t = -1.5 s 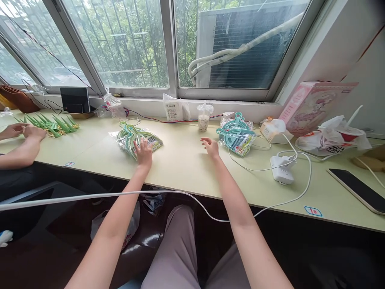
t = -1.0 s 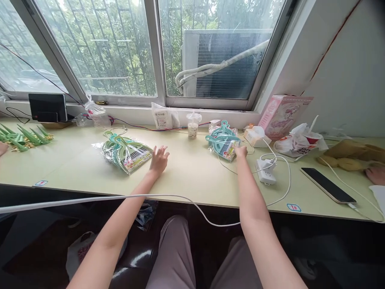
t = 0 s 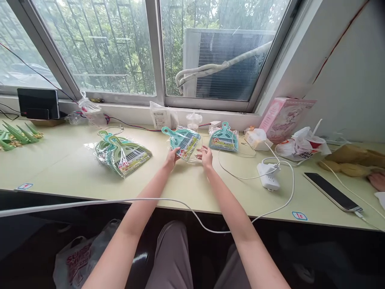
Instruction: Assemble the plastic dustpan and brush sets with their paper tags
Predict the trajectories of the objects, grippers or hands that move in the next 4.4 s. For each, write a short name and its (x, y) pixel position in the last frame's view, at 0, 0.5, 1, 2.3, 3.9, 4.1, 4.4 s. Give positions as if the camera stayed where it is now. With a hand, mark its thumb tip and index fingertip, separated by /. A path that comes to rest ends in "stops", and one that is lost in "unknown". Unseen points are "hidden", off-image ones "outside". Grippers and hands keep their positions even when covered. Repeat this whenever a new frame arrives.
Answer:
teal plastic dustpan: (183, 141) (186, 142) (191, 146) (211, 141) (175, 138) (176, 157) (183, 172)
small teal hand brush: (185, 142) (188, 144) (192, 148) (213, 143) (207, 147) (221, 149) (208, 166)
colorful paper tag: (190, 148) (194, 150) (198, 152) (219, 145) (228, 160) stops
clear plastic bag: (186, 144) (188, 144) (188, 144) hidden hidden (162, 149) (162, 149)
right hand: (201, 149)/(202, 147) (196, 151)/(199, 151) (196, 149)/(201, 152) (217, 145)/(220, 149) (211, 142)/(207, 141) (223, 138)/(217, 141) (205, 157)/(210, 158)

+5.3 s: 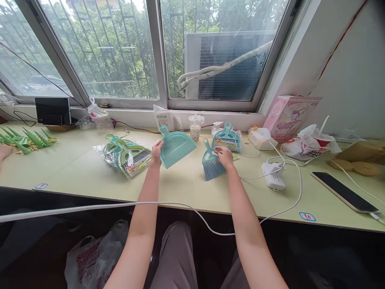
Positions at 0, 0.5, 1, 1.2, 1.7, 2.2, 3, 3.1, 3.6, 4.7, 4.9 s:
teal plastic dustpan: (176, 148) (194, 158) (196, 159) (196, 157) (196, 159) (200, 158) (186, 145) stops
small teal hand brush: (211, 162) (194, 158) (196, 158) (196, 157) (196, 159) (200, 158) (188, 149) (187, 148) (187, 146) stops
colorful paper tag: (235, 158) (235, 158) (235, 158) (235, 158) (235, 158) (235, 158) (235, 158) (218, 160) (190, 155) (205, 150) (198, 146)
left hand: (163, 138)/(166, 138) (194, 153)/(195, 148) (193, 150)/(194, 147) (192, 151)/(193, 147) (191, 151)/(193, 147) (196, 152)/(198, 147) (185, 148)/(182, 145) (183, 147)/(179, 144) (186, 147)/(184, 145) stops
right hand: (213, 150)/(213, 150) (199, 149)/(200, 149) (201, 149)/(199, 148) (200, 149)/(199, 146) (201, 149)/(201, 147) (201, 145)/(202, 145) (223, 157)/(226, 154) (223, 156)/(223, 152) (188, 155)/(191, 147) (209, 148)/(207, 149) (201, 146)/(203, 148)

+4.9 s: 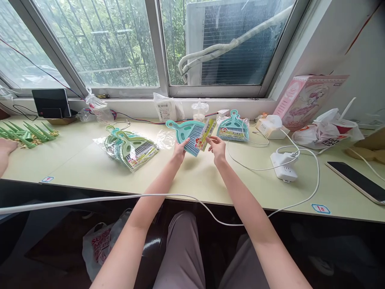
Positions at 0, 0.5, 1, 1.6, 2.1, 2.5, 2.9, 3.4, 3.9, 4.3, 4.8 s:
teal plastic dustpan: (189, 133) (196, 134) (204, 136) (210, 144) (208, 144) (204, 145) (204, 144) (201, 141) (199, 137) (197, 138) (196, 134)
small teal hand brush: (192, 136) (197, 136) (205, 138) (212, 144) (210, 144) (206, 145) (206, 144) (203, 141) (200, 138) (197, 139) (197, 135)
colorful paper tag: (206, 134) (203, 141) (208, 141) (219, 145) (219, 145) (218, 147) (221, 144) (216, 142) (212, 139) (210, 140) (205, 139)
clear plastic bag: (165, 140) (165, 140) (173, 144) (176, 145) (175, 145) (173, 143) (171, 140) (181, 125) (179, 127) (184, 128) (183, 125)
left hand: (191, 137)/(186, 134) (198, 145)/(191, 135) (179, 147)/(184, 145) (183, 148)/(187, 145) (182, 147)/(183, 147) (184, 146)/(182, 148) (179, 139)/(180, 140) (189, 139)/(192, 135) (188, 140)/(195, 136) (188, 141)/(193, 132) (190, 139)/(193, 127)
right hand: (206, 136)/(208, 138) (202, 143)/(204, 141) (210, 144)/(211, 140) (218, 147)/(218, 143) (217, 148)/(217, 143) (214, 149)/(214, 144) (215, 147)/(214, 143) (208, 146)/(208, 142) (204, 144)/(206, 141) (200, 144)/(203, 142) (202, 143)/(203, 138)

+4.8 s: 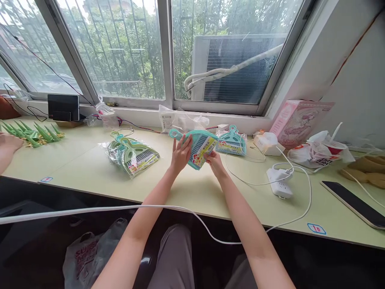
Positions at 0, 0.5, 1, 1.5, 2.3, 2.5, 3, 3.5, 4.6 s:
teal plastic dustpan: (197, 145) (197, 144) (206, 140) (206, 139) (208, 139) (199, 142) (204, 145) (206, 146) (196, 152)
small teal hand brush: (198, 147) (199, 145) (207, 143) (207, 141) (209, 142) (200, 144) (206, 147) (207, 148) (197, 153)
colorful paper tag: (203, 151) (205, 150) (211, 149) (211, 148) (211, 148) (205, 150) (209, 153) (210, 153) (198, 158)
clear plastic bag: (185, 136) (193, 138) (202, 137) (206, 139) (209, 142) (201, 144) (205, 147) (207, 149) (197, 153)
left hand: (191, 149)/(195, 139) (179, 139)/(188, 137) (194, 149)/(200, 146) (205, 156)/(206, 149) (199, 150)/(204, 148) (195, 148)/(197, 148) (201, 154)/(199, 152) (202, 158)/(199, 153) (187, 159)/(187, 155)
right hand: (202, 154)/(203, 149) (205, 152)/(206, 149) (209, 151)/(211, 150) (209, 150)/(210, 148) (209, 150)/(211, 147) (204, 152)/(207, 150) (204, 153)/(207, 151) (203, 153)/(205, 154) (207, 152)/(206, 153)

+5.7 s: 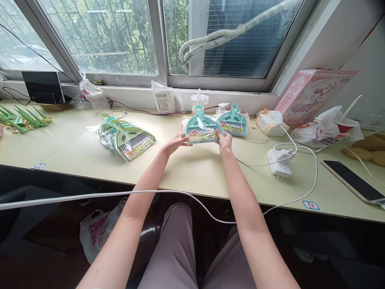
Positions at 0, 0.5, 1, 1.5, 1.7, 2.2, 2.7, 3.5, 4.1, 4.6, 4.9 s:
teal plastic dustpan: (202, 127) (194, 128) (128, 148) (139, 146) stops
small teal hand brush: (202, 129) (194, 131) (131, 149) (141, 148) stops
colorful paper tag: (202, 136) (196, 140) (141, 156) (146, 155) stops
clear plastic bag: (202, 128) (194, 130) (130, 150) (141, 148) stops
teal plastic dustpan: (233, 121) (233, 121) (233, 121) (233, 121) (233, 121) (233, 121) (231, 119) (185, 136) (180, 128) (192, 132) (192, 131)
small teal hand brush: (233, 124) (233, 124) (233, 124) (233, 124) (233, 124) (233, 124) (230, 121) (187, 138) (182, 129) (194, 133) (194, 132)
colorful paper tag: (233, 128) (233, 128) (233, 128) (233, 128) (233, 128) (233, 128) (224, 126) (187, 144) (187, 131) (198, 136) (198, 135)
clear plastic bag: (233, 122) (233, 122) (233, 122) (233, 122) (233, 122) (233, 122) (231, 119) (187, 137) (182, 129) (194, 133) (194, 132)
left hand: (194, 140)/(190, 124) (188, 138)/(183, 135) (141, 153)/(132, 149) (128, 153)/(108, 146) (128, 153)/(111, 143) (147, 151)/(155, 144) (195, 139)/(200, 141) (168, 116)/(191, 120) (173, 127)/(174, 128) (183, 126)/(185, 127) (183, 124)/(186, 125)
right hand: (216, 127)/(215, 131) (207, 131)/(207, 134) (201, 134)/(196, 135) (198, 138)/(194, 137) (200, 138)/(195, 137) (204, 137)/(201, 131) (229, 133)/(221, 127) (197, 141)/(185, 141) (208, 142)/(204, 142) (206, 134)/(206, 137) (206, 134)/(206, 133)

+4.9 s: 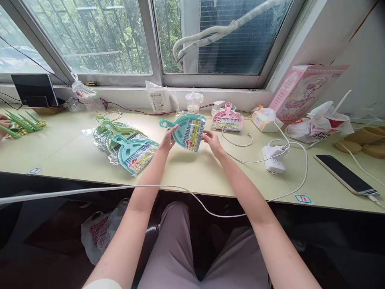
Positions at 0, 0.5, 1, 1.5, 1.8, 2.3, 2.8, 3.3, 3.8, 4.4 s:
teal plastic dustpan: (187, 132) (191, 135) (197, 132) (203, 128) (207, 124) (186, 123) (206, 126) (173, 113) (180, 139) (180, 128)
small teal hand brush: (189, 132) (193, 136) (199, 134) (205, 130) (208, 126) (188, 127) (208, 126) (220, 122) (232, 150) (224, 146)
colorful paper tag: (193, 136) (196, 140) (204, 137) (209, 133) (214, 130) (206, 144) stops
clear plastic bag: (189, 132) (193, 136) (195, 130) (192, 123) (140, 114) (129, 117) stops
left hand: (179, 125)/(181, 126) (185, 134)/(186, 129) (186, 130)/(187, 126) (183, 127)/(185, 128) (144, 123)/(148, 122) (176, 122)/(178, 123) (201, 141)/(198, 131) (156, 118)/(165, 122) (166, 130)/(166, 133) (165, 126)/(166, 126)
right hand: (201, 134)/(201, 133) (202, 134)/(201, 132) (203, 136)/(207, 131) (207, 134)/(213, 131) (212, 131)/(217, 129) (205, 145)/(207, 132) (201, 132)/(204, 122) (228, 116)/(224, 115) (226, 142)/(229, 141) (231, 138)/(233, 139)

